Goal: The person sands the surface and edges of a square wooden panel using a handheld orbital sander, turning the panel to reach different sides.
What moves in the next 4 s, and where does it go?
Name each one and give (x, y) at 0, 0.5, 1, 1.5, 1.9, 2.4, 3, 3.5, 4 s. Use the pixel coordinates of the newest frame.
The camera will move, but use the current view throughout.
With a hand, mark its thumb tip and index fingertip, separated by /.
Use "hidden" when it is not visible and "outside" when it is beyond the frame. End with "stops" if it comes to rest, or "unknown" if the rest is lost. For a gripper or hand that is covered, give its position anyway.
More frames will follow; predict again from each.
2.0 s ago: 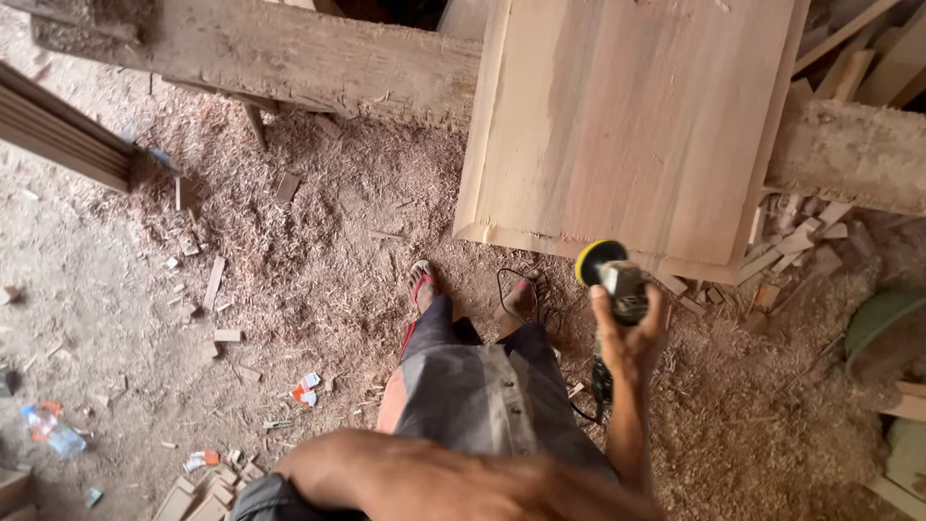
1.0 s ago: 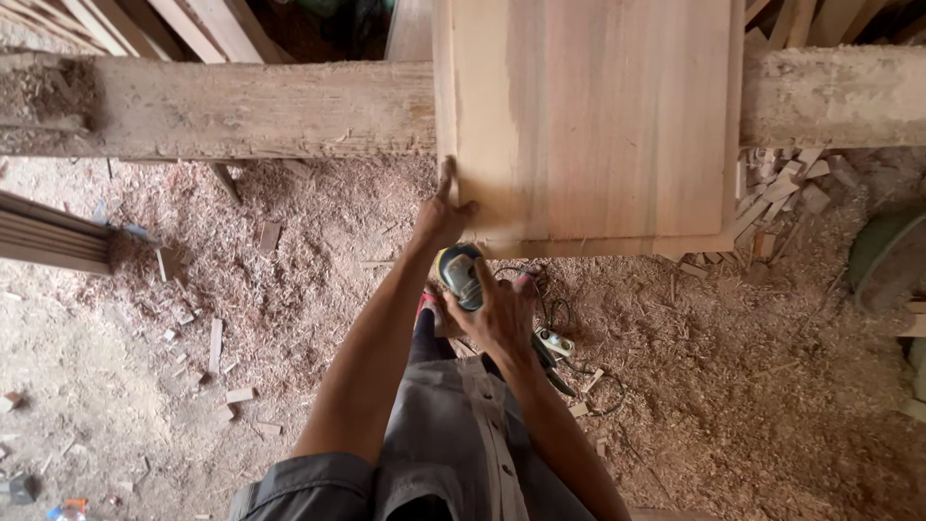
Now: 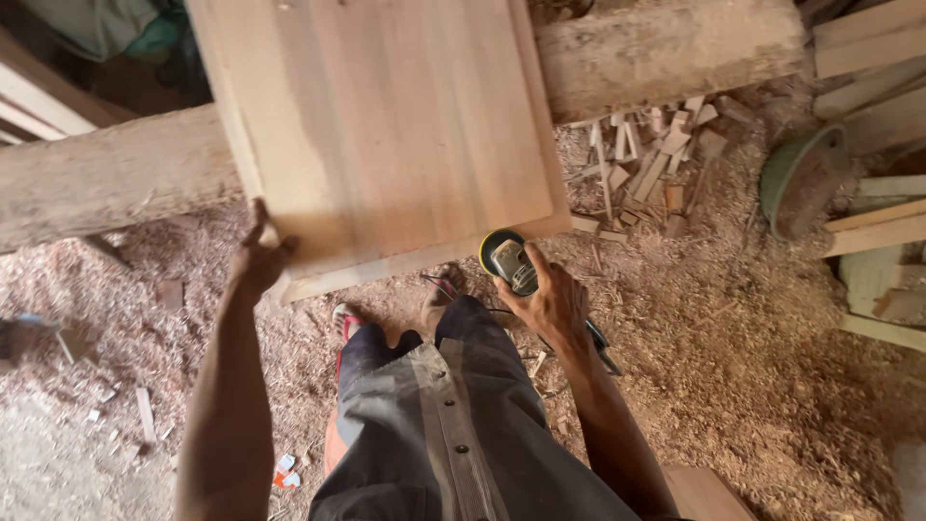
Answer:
square wooden panel: (385, 113) (386, 124) (394, 115) (381, 104) (383, 103) (381, 105) (350, 116) (348, 116) (366, 111)
handheld sander with yellow disc: (511, 262) (540, 258) (438, 281) (356, 300) (312, 311) (358, 299) (516, 263) (531, 275) (594, 271)
left hand: (294, 239)/(250, 199) (288, 245)/(246, 205) (315, 243)/(270, 206) (331, 235)/(295, 200) (339, 233)/(299, 199) (336, 234)/(292, 194) (270, 245)/(223, 205) (255, 253)/(209, 217) (266, 242)/(218, 209)
right hand: (501, 283)/(529, 243) (530, 275)/(559, 241) (432, 305)/(449, 258) (349, 323)/(365, 273) (308, 336)/(315, 285) (351, 323)/(364, 272) (507, 285)/(536, 246) (522, 295)/(549, 259) (581, 285)/(614, 259)

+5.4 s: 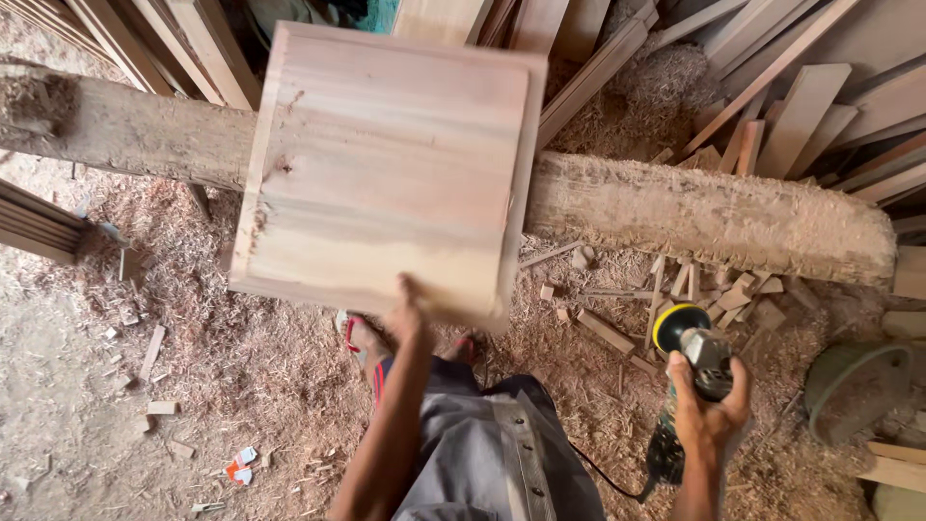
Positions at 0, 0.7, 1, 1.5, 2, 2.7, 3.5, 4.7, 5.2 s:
square wooden panel: (391, 174) (384, 144) (378, 133) (379, 131) (384, 139) (364, 146) (385, 150) (388, 140) (380, 148)
handheld sander with yellow disc: (699, 352) (544, 343) (389, 316) (271, 290) (309, 291) (483, 285) (395, 287) (245, 302) (377, 293)
left hand: (407, 279)/(405, 285) (299, 258)/(216, 258) (291, 242)/(240, 197) (303, 239)/(271, 189) (300, 240)/(270, 190) (277, 242)/(245, 188) (293, 243)/(267, 196) (304, 238)/(281, 189) (284, 231)/(262, 178)
right hand: (677, 363)/(725, 353) (524, 358)/(564, 331) (374, 333)/(409, 298) (259, 312)/(286, 266) (296, 310)/(323, 268) (467, 299)/(504, 272) (380, 307)/(412, 269) (234, 325)/(259, 280) (361, 312)/(396, 277)

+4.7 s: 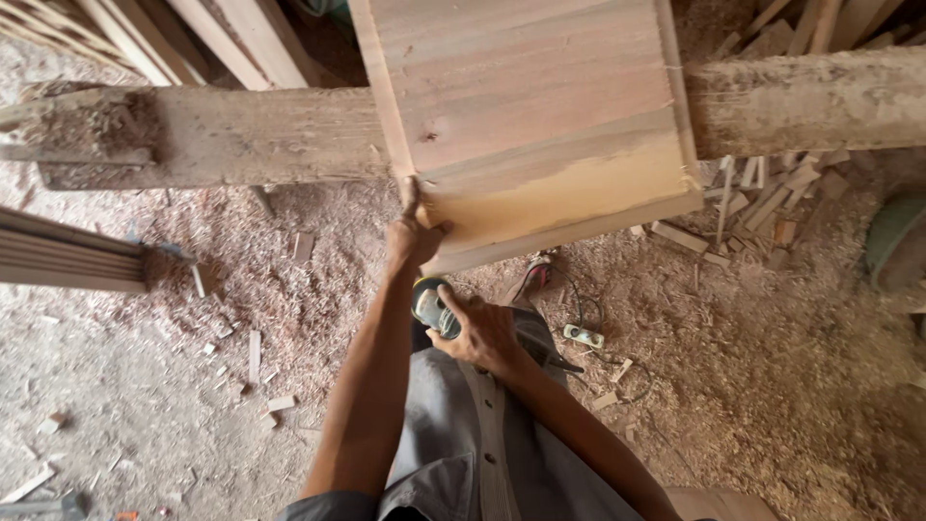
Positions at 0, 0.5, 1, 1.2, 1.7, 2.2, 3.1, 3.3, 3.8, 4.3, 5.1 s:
square wooden panel: (527, 101) (504, 111) (478, 100) (477, 101) (532, 92) (531, 104) (546, 84) (548, 84) (550, 86) (532, 87) (499, 86)
handheld sander with yellow disc: (435, 308) (564, 268) (670, 247) (716, 262) (752, 311) (793, 307) (465, 270) (449, 262) (482, 260) (585, 252) (630, 247)
left hand: (451, 226)/(408, 179) (424, 223)/(381, 171) (403, 218)/(358, 165) (404, 219)/(359, 168) (527, 253)/(508, 253) (504, 222)/(509, 228) (448, 203)/(406, 149) (451, 202)/(410, 149) (451, 201)/(414, 148) (433, 203)/(396, 150) (411, 200)/(371, 150)
right hand: (432, 332)/(443, 283) (553, 291)/(579, 249) (658, 262)/(690, 233) (705, 273)/(737, 258) (736, 315)/(766, 315) (773, 312)/(813, 307) (455, 295)/(476, 245) (436, 286)/(456, 238) (472, 283)/(494, 235) (572, 272)/(601, 229) (622, 265)/(648, 232)

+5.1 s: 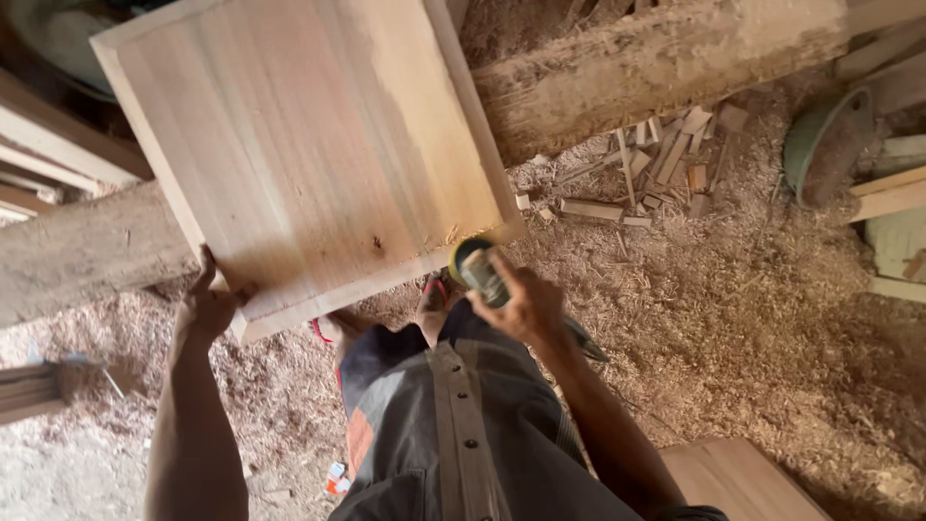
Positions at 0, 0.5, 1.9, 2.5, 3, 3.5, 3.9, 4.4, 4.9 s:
square wooden panel: (315, 140) (315, 142) (322, 143) (356, 132) (357, 130) (350, 130) (339, 140) (315, 200) (369, 154)
handheld sander with yellow disc: (480, 271) (523, 254) (436, 288) (355, 318) (295, 341) (276, 366) (413, 348) (568, 286) (619, 263)
left hand: (257, 284)/(199, 246) (256, 290)/(207, 252) (264, 286)/(206, 248) (291, 274)/(250, 231) (298, 273)/(253, 226) (297, 268)/(249, 227) (261, 232)/(257, 254) (279, 325)/(291, 323) (426, 263)/(477, 265)
right hand: (477, 291)/(494, 249) (512, 273)/(534, 238) (429, 316)/(446, 261) (351, 345)/(363, 292) (292, 369)/(302, 314) (275, 397)/(284, 342) (393, 371)/(431, 333) (551, 304)/(586, 275) (606, 281)/(642, 252)

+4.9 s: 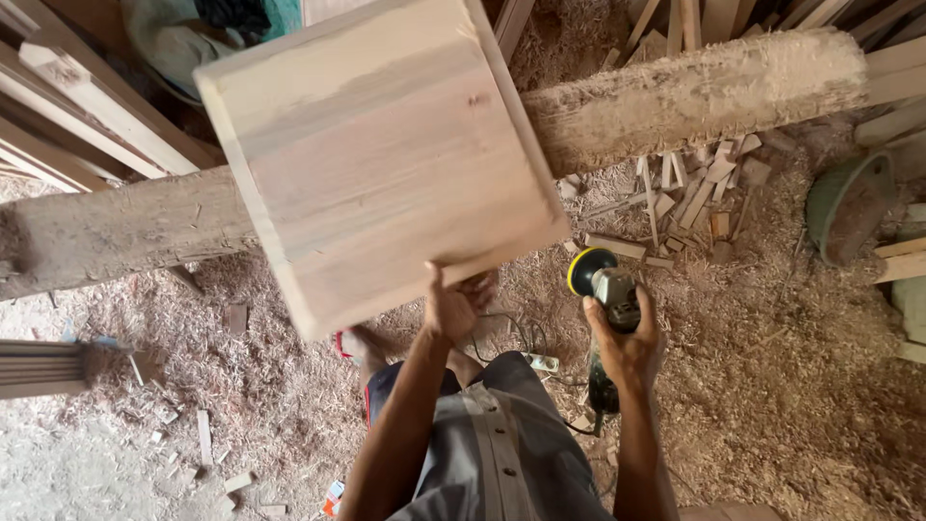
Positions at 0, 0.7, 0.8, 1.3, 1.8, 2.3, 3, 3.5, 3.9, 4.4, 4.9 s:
square wooden panel: (383, 159) (379, 155) (382, 154) (386, 145) (389, 141) (352, 150) (354, 152) (355, 149) (357, 152) (375, 147) (387, 139)
handheld sander with yellow disc: (609, 288) (440, 320) (409, 328) (343, 334) (410, 305) (520, 256) (519, 263) (582, 246) (513, 257) (427, 295) (351, 322)
left hand: (425, 269)/(475, 277) (324, 279)/(299, 281) (323, 275)/(279, 262) (336, 270)/(285, 230) (313, 269)/(286, 229) (302, 270)/(252, 232) (302, 275)/(254, 237) (307, 277)/(259, 233) (305, 272)/(255, 233) (310, 261)/(275, 229) (328, 255)/(288, 222)
right hand: (594, 303)/(634, 280) (429, 342)/(456, 301) (398, 347)/(423, 304) (339, 360)/(347, 309) (406, 331)/(414, 279) (514, 278)/(531, 232) (514, 282)/(533, 239) (573, 262)/(600, 229) (506, 277)/(528, 234) (423, 319)/(432, 269) (351, 350)/(357, 298)

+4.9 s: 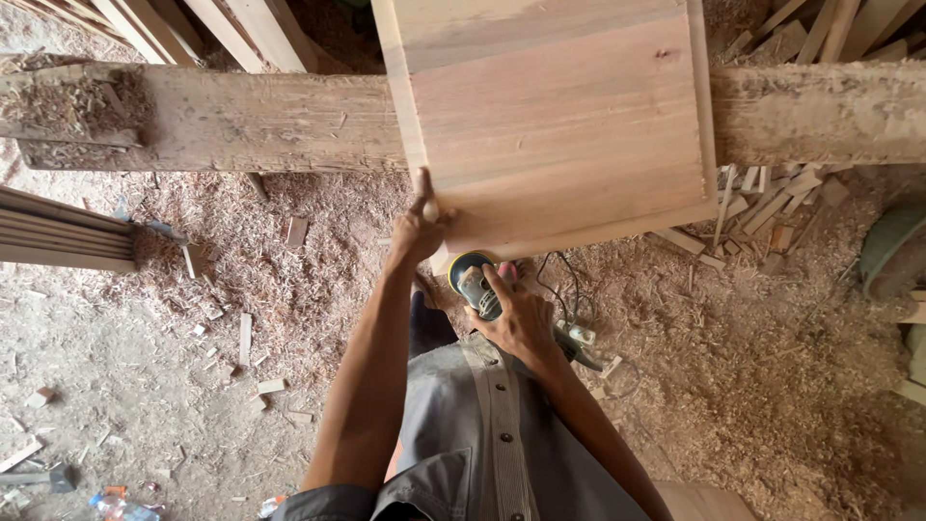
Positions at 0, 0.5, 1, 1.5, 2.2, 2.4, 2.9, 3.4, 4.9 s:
square wooden panel: (548, 104) (547, 97) (547, 113) (217, 86) (519, 149) (551, 157) (461, 124) (467, 101) (462, 95)
handheld sander with yellow disc: (477, 287) (446, 307) (595, 339) (681, 322) (756, 301) (779, 361) (775, 412) (620, 274) (519, 269)
left hand: (454, 211)/(418, 168) (449, 211)/(416, 171) (418, 178)/(428, 201) (117, 189)/(79, 200) (612, 208)/(617, 121) (698, 233)/(741, 193) (608, 182)/(618, 157) (350, 197)/(298, 162) (348, 196)/(312, 146)
right hand: (472, 314)/(488, 263) (443, 327)/(458, 276) (577, 351)/(617, 327) (663, 322)/(701, 318) (739, 305)/(778, 297) (772, 331)/(808, 328) (778, 341)/(815, 341) (600, 292)/(639, 259) (501, 290)/(539, 251)

